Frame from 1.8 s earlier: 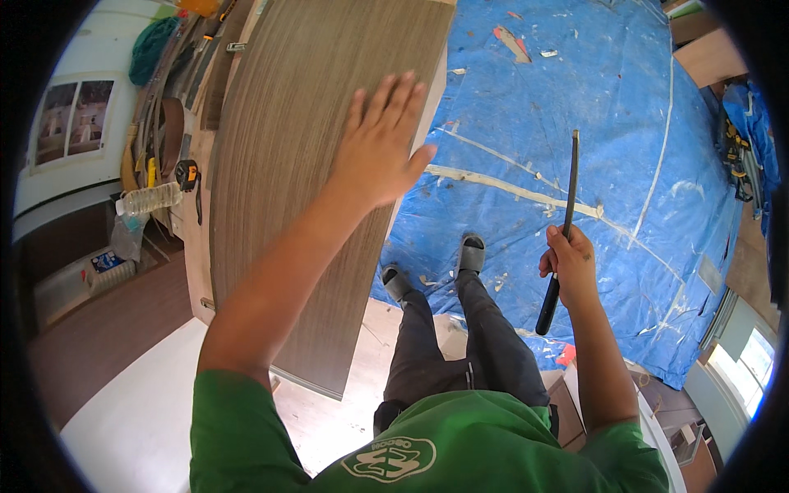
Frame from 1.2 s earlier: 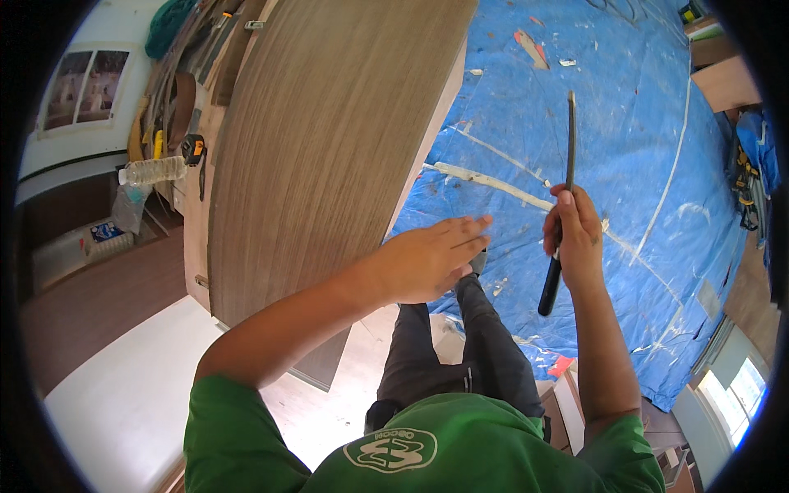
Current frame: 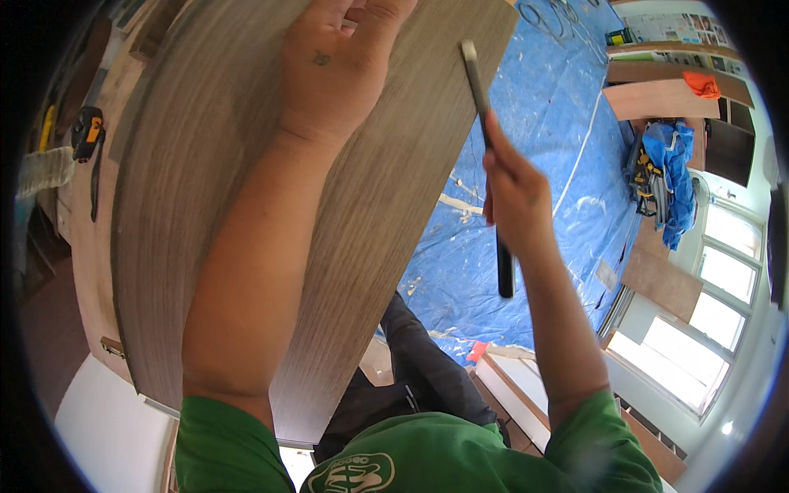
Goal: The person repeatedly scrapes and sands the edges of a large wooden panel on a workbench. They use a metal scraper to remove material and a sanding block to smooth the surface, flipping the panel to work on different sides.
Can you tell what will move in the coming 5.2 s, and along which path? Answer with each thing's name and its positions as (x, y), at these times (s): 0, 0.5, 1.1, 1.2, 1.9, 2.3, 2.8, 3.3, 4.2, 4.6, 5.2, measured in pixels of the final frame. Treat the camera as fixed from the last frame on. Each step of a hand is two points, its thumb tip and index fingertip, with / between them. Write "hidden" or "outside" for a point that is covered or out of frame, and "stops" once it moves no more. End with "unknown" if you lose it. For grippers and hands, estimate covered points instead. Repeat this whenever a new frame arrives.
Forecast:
flat metal file with black handle: (494, 160) (503, 131) (478, 194) (477, 201) (527, 143) (491, 138) (484, 205) (449, 239) (455, 226) (450, 244) (465, 171)
left hand: outside/(390, 14) outside/(387, 7) outside/(388, 3) outside/(390, 3) outside outside outside outside/(386, 0) outside outside outside
right hand: (488, 157)/(486, 122) (491, 121)/(489, 87) (473, 198)/(465, 158) (475, 192)/(469, 153) (515, 117)/(507, 120) (462, 103)/(472, 133) (484, 213)/(470, 202) (442, 236)/(443, 259) (454, 215)/(451, 247) (448, 226)/(445, 256) (457, 155)/(453, 189)

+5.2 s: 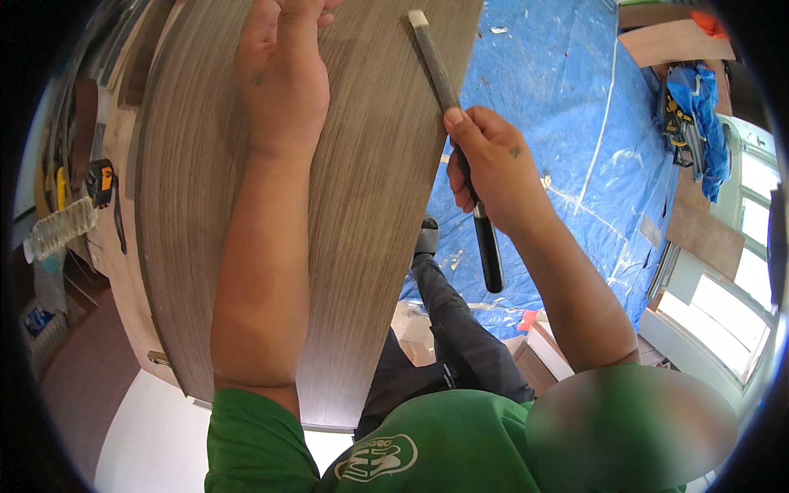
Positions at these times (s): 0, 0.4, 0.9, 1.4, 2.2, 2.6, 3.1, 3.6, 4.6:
flat metal file with black handle: (462, 143) (472, 127) (468, 146) (510, 126) (461, 242) (472, 197) (466, 224) (472, 191) (477, 142)
left hand: outside outside outside (372, 28)/(359, 6) (227, 124)/(212, 76) (233, 114)/(207, 74) (238, 113)/(212, 68) (244, 120)/(222, 67) (246, 118)/(223, 66)
right hand: (450, 129)/(454, 164) (460, 104)/(460, 142) (453, 131)/(459, 168) (505, 104)/(494, 131) (464, 252)/(451, 206) (466, 199)/(454, 157) (463, 217)/(454, 174) (468, 202)/(458, 161) (463, 153)/(455, 113)

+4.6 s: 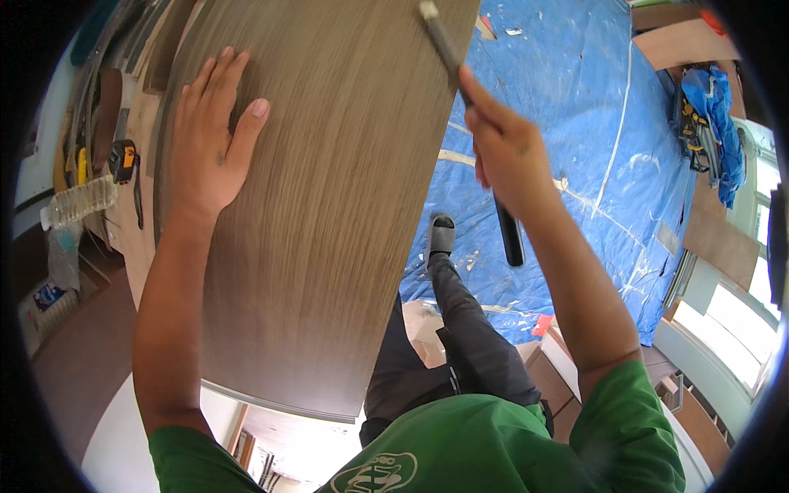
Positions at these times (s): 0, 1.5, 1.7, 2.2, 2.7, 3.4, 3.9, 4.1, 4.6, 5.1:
flat metal file with black handle: (483, 126) (533, 205) (536, 243) (530, 252) (526, 260) (538, 263) (564, 270) (573, 278) (600, 304) (577, 273)
left hand: (263, 100)/(243, 54) (434, 214)/(437, 141) (466, 82)/(471, 20) (460, 314)/(489, 249) (430, 72)/(442, 2) (448, 142)/(473, 86) (456, 261)/(438, 201) (427, 194)/(408, 128) (473, 12)/outside (425, 240)/(425, 185)
right hand: (470, 136)/(462, 99) (531, 190)/(525, 177) (532, 230)/(524, 223) (529, 241)/(519, 231) (527, 253)/(513, 247) (539, 260)/(529, 261) (556, 269)/(550, 273) (566, 281)/(562, 285) (590, 307)/(589, 305) (572, 280)/(573, 279)

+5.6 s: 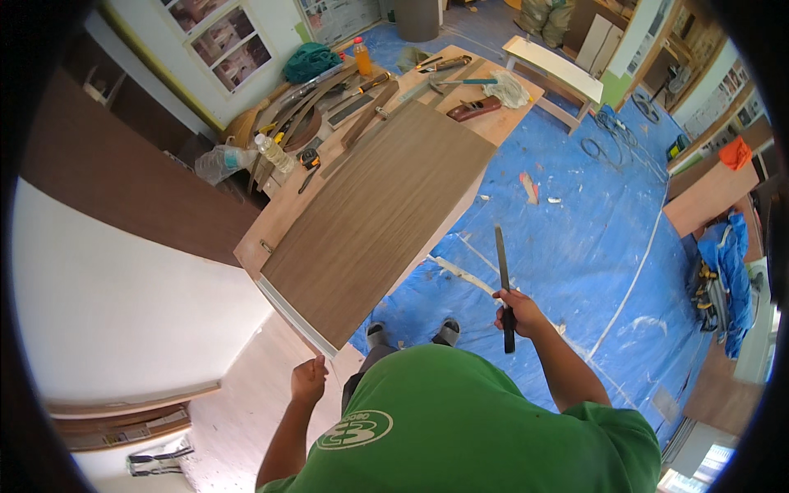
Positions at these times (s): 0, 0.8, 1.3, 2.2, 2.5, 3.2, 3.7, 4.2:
flat metal file with black handle: (505, 287) (471, 365) (495, 386) (552, 376) (548, 367) (549, 356) (507, 351) (432, 312)
left hand: (326, 360)/(326, 373) (453, 343)/(487, 353) (467, 363)/(504, 367) (473, 325)/(456, 326) (524, 363)/(557, 360) (513, 347)/(508, 345) (406, 332)/(412, 302) (372, 221)/(366, 195)
right hand: (499, 297)/(499, 302) (452, 390)/(457, 385) (480, 403)/(481, 402) (536, 401)/(538, 400) (530, 391)/(532, 393) (533, 368)/(535, 371) (499, 359)/(496, 367) (427, 316)/(427, 330)

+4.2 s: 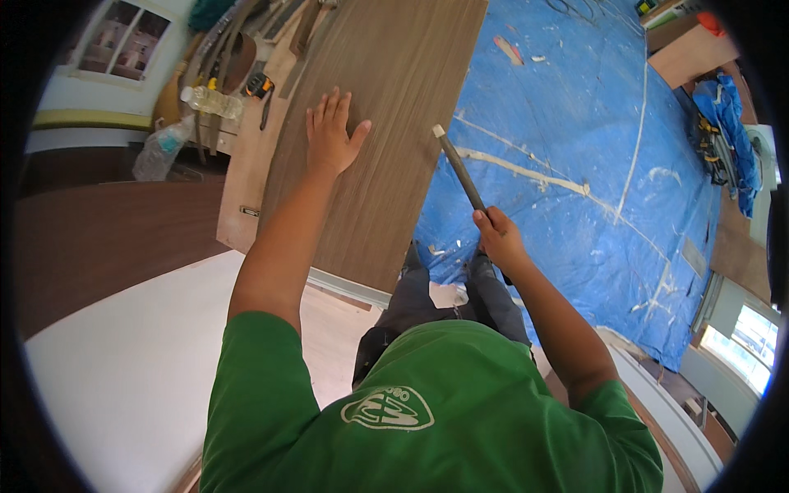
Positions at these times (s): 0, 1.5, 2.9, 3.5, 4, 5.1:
flat metal file with black handle: (478, 206) (465, 159) (462, 168) (466, 189) (472, 194) (462, 161)
right hand: (475, 213)/(479, 230) (446, 160)/(446, 160) (458, 153)/(445, 166) (465, 196)/(460, 205) (475, 201)/(479, 220) (468, 170)/(478, 191)

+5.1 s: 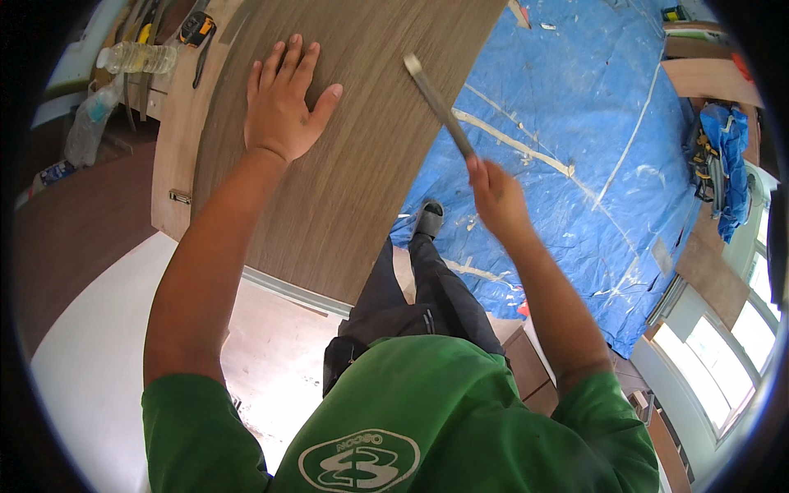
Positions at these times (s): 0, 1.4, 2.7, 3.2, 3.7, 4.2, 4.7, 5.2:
flat metal file with black handle: (464, 144) (467, 167) (467, 135) (458, 145) (456, 147) (540, 106) (558, 185) (463, 157)
right hand: (470, 160)/(475, 184) (474, 172)/(474, 195) (472, 137)/(471, 166) (467, 148)/(466, 174) (466, 149)/(464, 176) (534, 114)/(524, 130) (547, 185)/(544, 183) (465, 182)/(459, 138)

